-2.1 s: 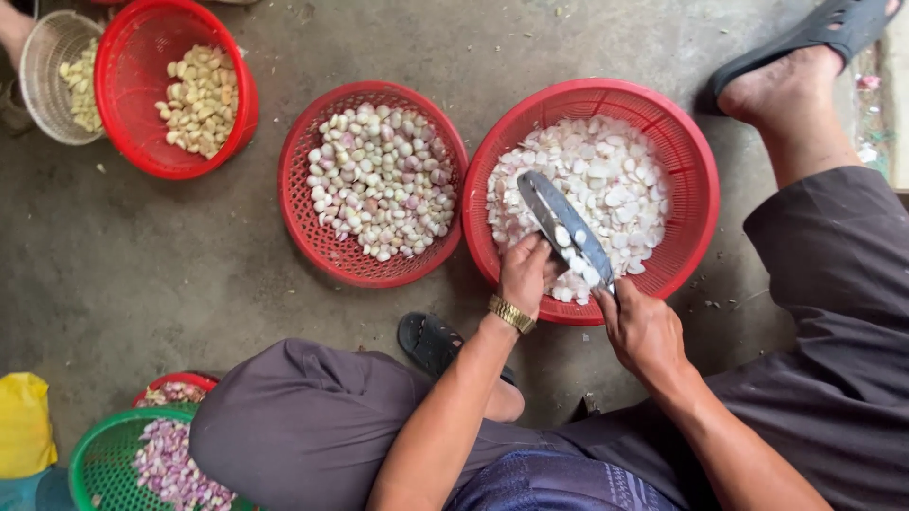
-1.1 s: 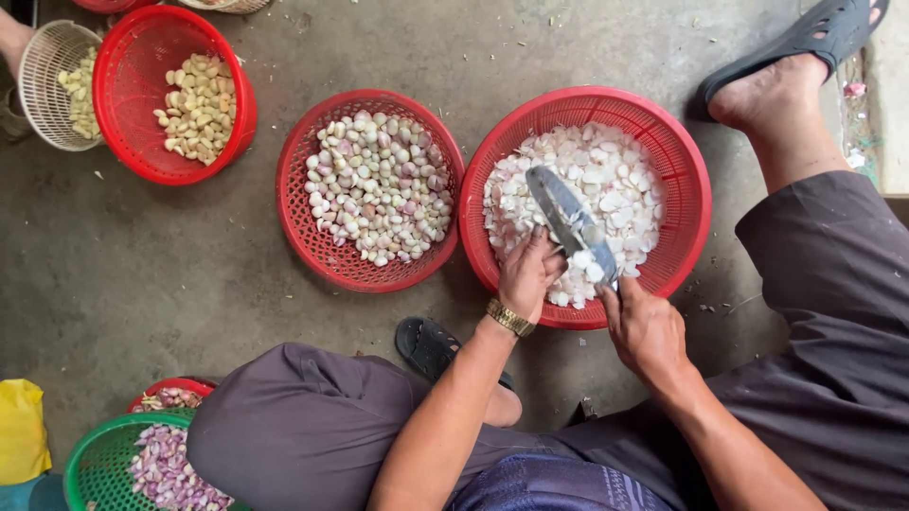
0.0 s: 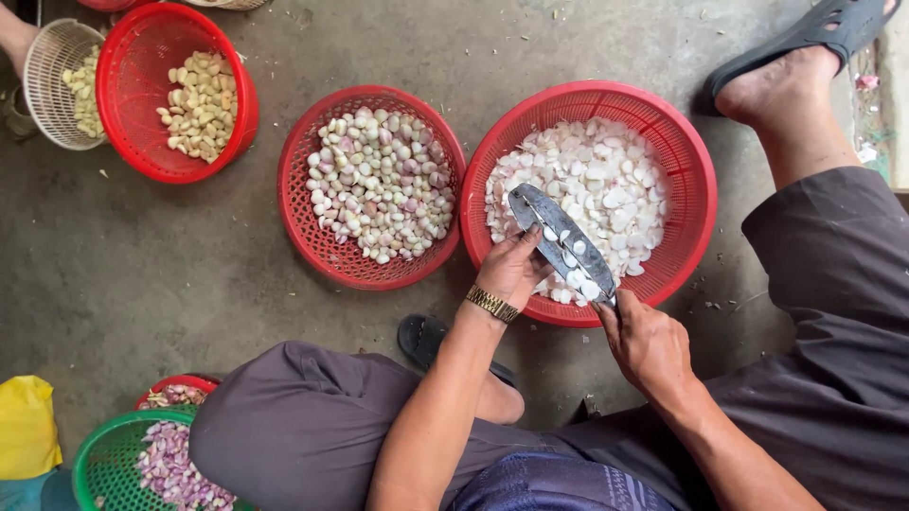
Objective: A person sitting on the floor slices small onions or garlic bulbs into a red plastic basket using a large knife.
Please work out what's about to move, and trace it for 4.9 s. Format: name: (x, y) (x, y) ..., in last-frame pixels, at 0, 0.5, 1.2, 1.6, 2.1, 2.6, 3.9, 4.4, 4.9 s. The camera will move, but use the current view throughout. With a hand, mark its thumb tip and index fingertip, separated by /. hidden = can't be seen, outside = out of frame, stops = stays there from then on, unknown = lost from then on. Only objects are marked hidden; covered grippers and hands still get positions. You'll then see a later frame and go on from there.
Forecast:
large slotted slicing knife: (568, 246) (594, 212) (590, 224) (581, 226) (559, 240) (562, 236) (560, 246) (557, 248) (578, 220)
left hand: (538, 224)/(533, 237) (540, 235)/(553, 237) (397, 206)/(404, 196) (368, 238)/(360, 238) (445, 183)/(455, 198) (464, 206)/(506, 213) (535, 217)/(538, 217) (528, 218)/(530, 228) (558, 249)/(563, 257)
right hand: (600, 309)/(619, 308) (616, 281)/(631, 285) (613, 288)/(633, 293) (606, 289)/(624, 291) (593, 298)/(605, 292) (595, 299)/(609, 290) (594, 310)/(609, 312) (591, 308)/(606, 309) (605, 286)/(619, 288)

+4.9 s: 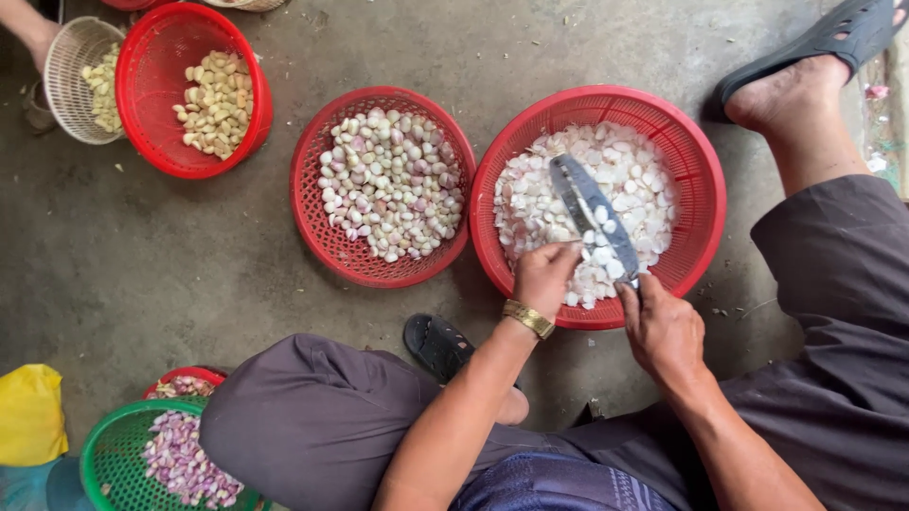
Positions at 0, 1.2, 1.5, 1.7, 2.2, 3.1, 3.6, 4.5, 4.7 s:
large slotted slicing knife: (598, 221) (582, 237) (580, 235) (580, 235) (561, 243) (593, 218) (576, 233) (590, 222) (573, 251)
left hand: (576, 249)/(581, 258) (415, 225)/(411, 222) (417, 236)/(413, 233) (416, 225)/(414, 227) (520, 209)/(521, 204) (568, 239)/(572, 237) (548, 230)/(554, 230) (582, 237)/(588, 250) (539, 211)/(546, 219)
right hand: (623, 289)/(637, 292) (608, 298)/(623, 295) (604, 295)/(618, 291) (605, 295)/(618, 290) (598, 306)/(610, 294) (617, 287)/(630, 286) (606, 297)/(622, 304) (614, 289)/(629, 296) (605, 317)/(622, 320)

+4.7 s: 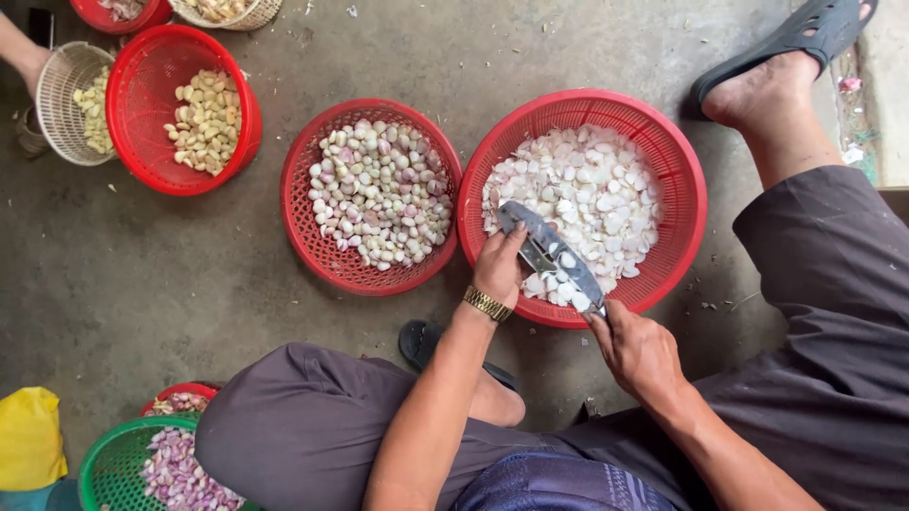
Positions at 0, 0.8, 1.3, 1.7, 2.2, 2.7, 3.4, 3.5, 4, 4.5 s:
large slotted slicing knife: (557, 257) (561, 253) (562, 241) (572, 245) (574, 240) (550, 246) (565, 230) (563, 229) (547, 253) (562, 237)
left hand: (521, 219)/(529, 226) (530, 223)/(531, 232) (538, 227)/(540, 241) (535, 228)/(539, 239) (416, 241)/(415, 231) (455, 207)/(465, 193) (535, 237)/(540, 233) (521, 229)/(530, 233) (497, 226)/(503, 224) (537, 239)/(546, 240)
right hand: (592, 320)/(609, 322) (596, 317)/(613, 319) (592, 303)/(611, 307) (602, 309)/(618, 309) (601, 302)/(614, 309) (585, 306)/(596, 303) (593, 291)/(606, 296) (589, 294)/(601, 296) (586, 313)/(600, 308) (593, 301)/(608, 306)

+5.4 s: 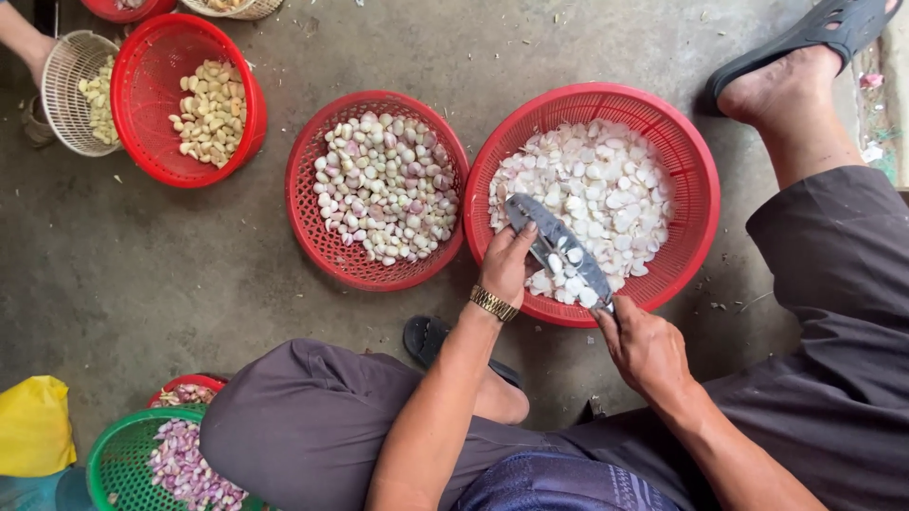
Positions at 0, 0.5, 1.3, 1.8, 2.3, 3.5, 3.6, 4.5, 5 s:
large slotted slicing knife: (565, 251) (576, 233) (590, 229) (583, 237) (572, 239) (567, 243) (577, 228) (567, 245) (586, 231)
left hand: (532, 220)/(537, 226) (563, 240)/(567, 258) (533, 241)/(533, 233) (378, 239)/(378, 231) (446, 194)/(443, 184) (540, 226)/(552, 243) (548, 236)/(558, 256) (543, 233)/(545, 248) (481, 212)/(480, 205)
right hand: (600, 317)/(618, 319) (606, 299)/(621, 300) (619, 295)/(644, 295) (612, 303)/(634, 304) (602, 302)/(617, 295) (599, 305)/(615, 312) (605, 291)/(621, 299) (601, 311)/(619, 305) (614, 296)/(629, 301)

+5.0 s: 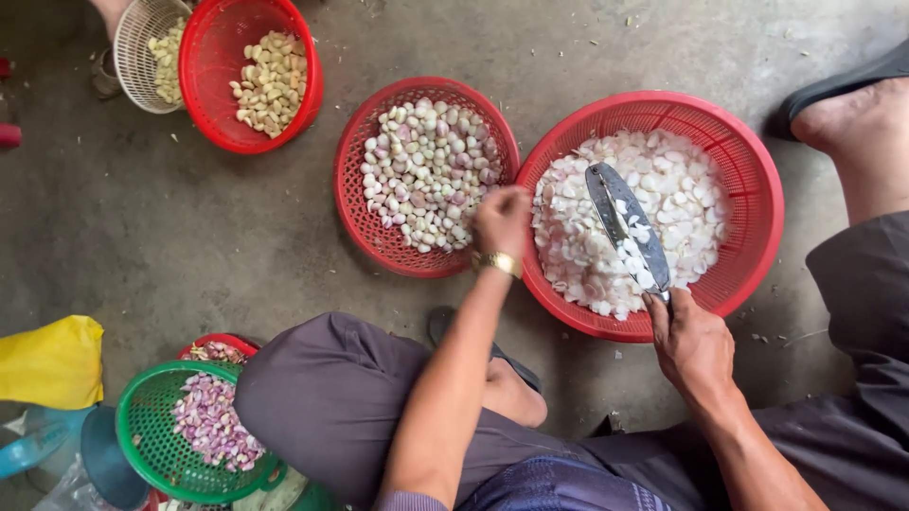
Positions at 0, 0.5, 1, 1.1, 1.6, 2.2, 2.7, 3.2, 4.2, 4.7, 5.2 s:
large slotted slicing knife: (632, 231) (625, 242) (614, 244) (615, 242) (615, 233) (609, 239) (603, 251) (622, 229) (607, 250) (613, 237) (601, 253)
small peeled bulb: hidden hidden hidden (425, 197) (548, 209) hidden hidden hidden hidden hidden hidden
left hand: (526, 199)/(525, 192) (425, 216)/(421, 209) (436, 213)/(419, 198) (433, 204)/(423, 188) (540, 206)/(543, 192) (569, 227)/(572, 214) (565, 224)/(567, 210) (596, 253)/(607, 246) (578, 246)/(584, 241) (587, 249)/(600, 245) (569, 222)/(574, 253)
right hand: (653, 300)/(667, 308) (646, 311)/(665, 318) (637, 310)/(653, 309) (638, 309)/(654, 312) (634, 303)/(645, 303) (635, 310)/(649, 306) (636, 321)/(650, 314) (646, 300)/(660, 299) (634, 317)/(650, 327) (635, 305)/(651, 313) (632, 321)/(649, 324)

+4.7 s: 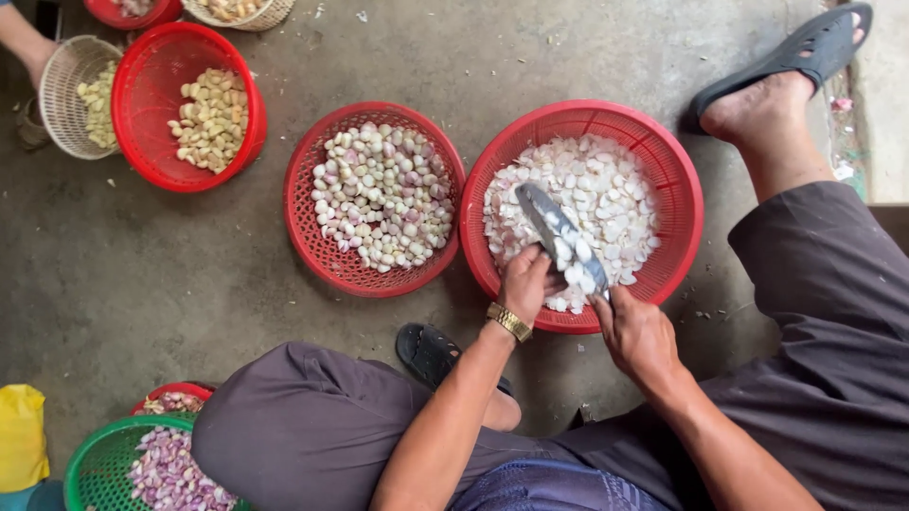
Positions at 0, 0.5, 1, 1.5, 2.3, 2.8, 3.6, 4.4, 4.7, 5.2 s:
large slotted slicing knife: (567, 241) (557, 258) (559, 254) (560, 252) (566, 253) (580, 230) (570, 252) stops
left hand: (544, 255)/(556, 250) (524, 231)/(533, 260) (525, 228)/(535, 246) (534, 229)/(533, 267) (545, 228)/(546, 244) (578, 246)/(575, 240) (552, 233)/(552, 260) (567, 240)/(558, 258) (558, 245)/(547, 261) (559, 250)/(555, 272)
right hand: (595, 303)/(611, 309) (594, 320)/(609, 320) (590, 313)/(608, 322) (597, 314)/(613, 318) (604, 320)/(617, 321) (607, 291)/(620, 302) (607, 319)/(620, 319) stops

